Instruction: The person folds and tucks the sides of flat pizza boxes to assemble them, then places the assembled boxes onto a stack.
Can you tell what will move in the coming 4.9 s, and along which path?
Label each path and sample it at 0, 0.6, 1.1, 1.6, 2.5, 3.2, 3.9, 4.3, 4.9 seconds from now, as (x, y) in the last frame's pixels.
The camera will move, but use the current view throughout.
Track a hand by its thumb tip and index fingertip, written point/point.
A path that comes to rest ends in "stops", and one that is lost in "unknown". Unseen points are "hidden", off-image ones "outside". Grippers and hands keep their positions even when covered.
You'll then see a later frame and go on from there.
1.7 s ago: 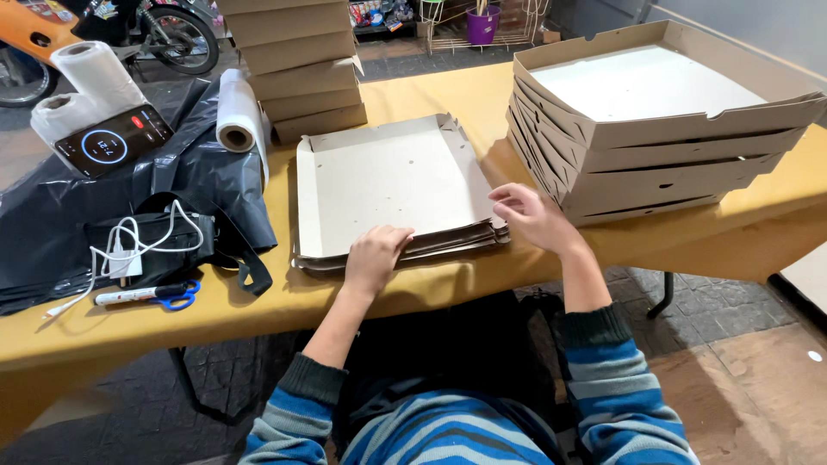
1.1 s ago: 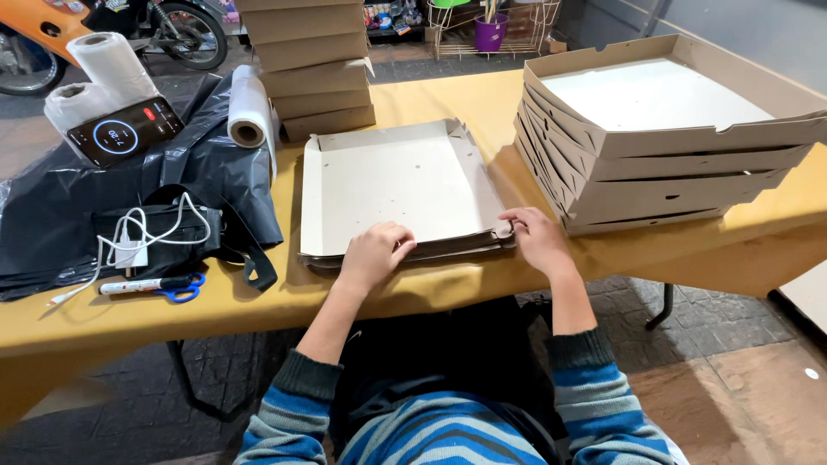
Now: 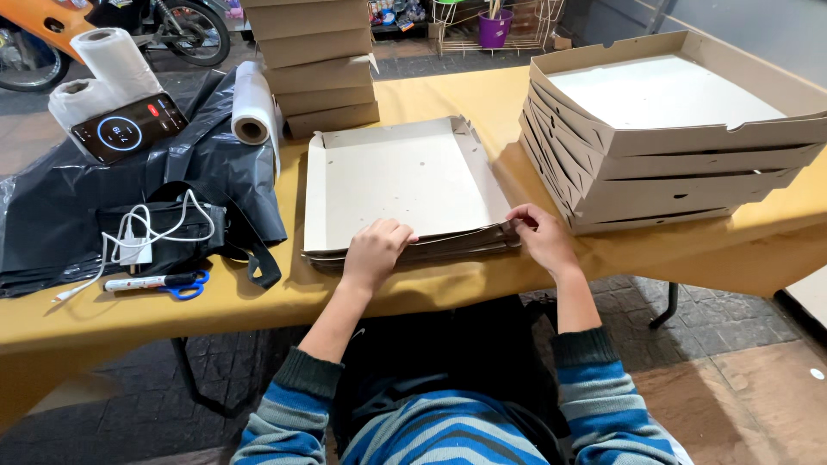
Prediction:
left hand: (414, 238)/(406, 237) (405, 234)/(401, 233) (406, 235)/(406, 232) (410, 249)/(412, 246) (409, 250)/(412, 249) (305, 262)/(312, 257) (355, 273)/(359, 271) (405, 276)/(411, 278) (422, 260)/(424, 259)
right hand: (516, 225)/(508, 216) (520, 218)/(510, 209) (531, 202)/(523, 193) (517, 208)/(523, 205) (497, 223)/(508, 207) (503, 221)/(506, 212) (510, 225)/(531, 204) (479, 239)/(495, 218) (460, 264)/(477, 225)

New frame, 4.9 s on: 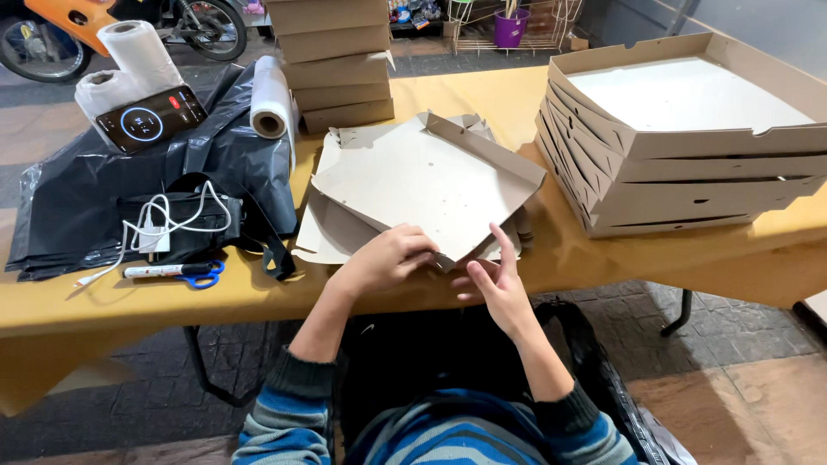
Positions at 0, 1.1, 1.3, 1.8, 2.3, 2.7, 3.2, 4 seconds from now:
brown cardboard pizza box tray: (429, 189) (440, 187) (441, 191) (461, 198) (463, 211) (470, 203) (461, 189) (431, 183)
left hand: (434, 259)/(437, 258) (452, 268)/(474, 262) (450, 264)/(460, 256) (352, 257)/(355, 246) (380, 280)/(387, 283) (418, 291)/(425, 290) (438, 275)/(447, 273) (452, 276)/(475, 262)
right hand: (473, 264)/(491, 226) (479, 258)/(516, 222) (489, 253)/(525, 216) (576, 235)/(572, 223) (594, 229)/(587, 227) (548, 237)/(592, 212) (472, 267)/(519, 214) (461, 271)/(499, 232)

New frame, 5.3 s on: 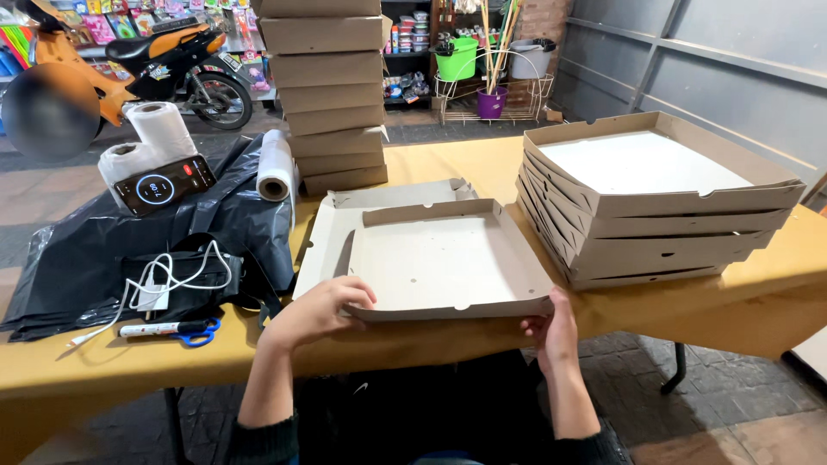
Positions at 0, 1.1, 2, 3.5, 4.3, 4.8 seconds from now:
brown cardboard pizza box tray: (443, 261) (433, 255) (427, 254) (586, 138) (671, 112) (656, 147)
left hand: (365, 328)/(367, 316) (443, 350)/(443, 341) (419, 333)/(444, 326) (522, 239)/(491, 198) (633, 171)/(601, 161) (623, 190)/(608, 189)
right hand: (554, 290)/(547, 284) (443, 336)/(485, 289) (456, 330)/(489, 292) (763, 194)/(748, 180) (813, 146)/(815, 137) (792, 163)/(797, 151)

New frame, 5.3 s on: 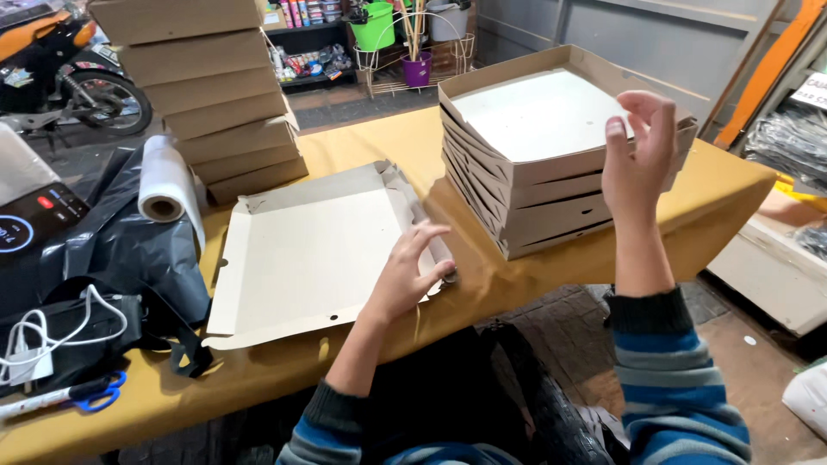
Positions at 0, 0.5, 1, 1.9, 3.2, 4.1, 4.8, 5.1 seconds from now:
left hand: (452, 262)/(451, 233) (355, 329)/(363, 319) (357, 301)/(360, 299) (365, 305)/(367, 303) (367, 317)/(371, 312) (370, 311)/(373, 306) (371, 314)/(374, 309) (338, 333)/(340, 316)
right hand: (619, 122)/(623, 102) (415, 280)/(403, 266) (443, 280)/(433, 270) (444, 287)/(433, 276) (439, 285)/(445, 273) (423, 294)/(431, 280) (425, 292)/(432, 279) (435, 285)/(442, 275)

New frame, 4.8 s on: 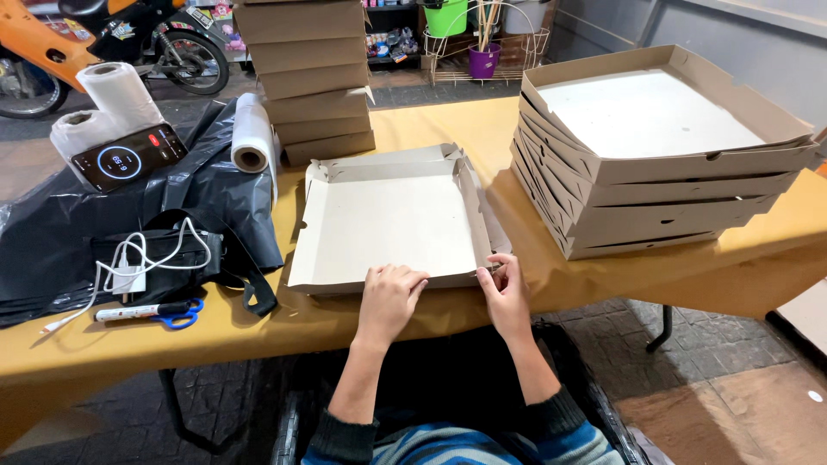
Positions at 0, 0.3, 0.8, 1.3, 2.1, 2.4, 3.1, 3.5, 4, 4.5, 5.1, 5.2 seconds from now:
brown cardboard pizza box tray: (393, 223) (397, 220) (399, 226) (405, 237) (399, 223) (401, 221) (399, 225) (418, 234) (432, 248) (409, 233) (404, 222) (402, 222)
left hand: (426, 283)/(429, 279) (395, 293)/(398, 278) (349, 305)/(356, 303) (425, 335)/(441, 337) (422, 304)/(448, 295) (422, 304)/(449, 293) (425, 298)/(434, 277) (357, 311)/(358, 284) (392, 343)/(391, 341) (433, 327)/(445, 322) (446, 309)/(459, 299) (445, 308)/(459, 300)
right hand: (481, 270)/(490, 259) (492, 265)/(500, 257) (504, 264)/(515, 254) (484, 275)/(486, 259) (435, 302)/(451, 297) (433, 300)/(453, 297) (478, 277)/(482, 275) (526, 264)/(524, 268) (559, 255)/(559, 259) (475, 290)/(489, 251) (455, 298)/(482, 257) (454, 296)/(481, 256)

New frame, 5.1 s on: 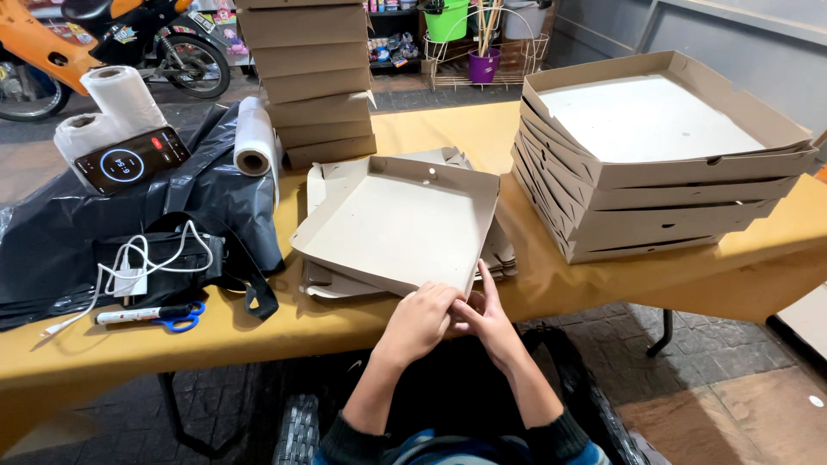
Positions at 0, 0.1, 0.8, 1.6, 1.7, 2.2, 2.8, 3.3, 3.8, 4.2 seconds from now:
brown cardboard pizza box tray: (404, 226) (403, 226) (408, 224) (434, 240) (434, 241) (409, 232) (406, 227) stops
left hand: (447, 313)/(459, 303) (446, 312)/(460, 303) (445, 313)/(472, 279) (357, 319)/(366, 318) (362, 326)/(370, 324) (434, 324)/(432, 321) (463, 331)/(469, 327) (439, 308)/(440, 295) (426, 297)/(434, 293) (429, 300)/(439, 298)
right hand: (455, 302)/(482, 261) (455, 299)/(482, 260) (464, 288)/(487, 261) (546, 260)/(540, 257) (547, 258)/(545, 258) (480, 282)/(482, 265) (460, 304)/(451, 286) (455, 302)/(451, 281) stops

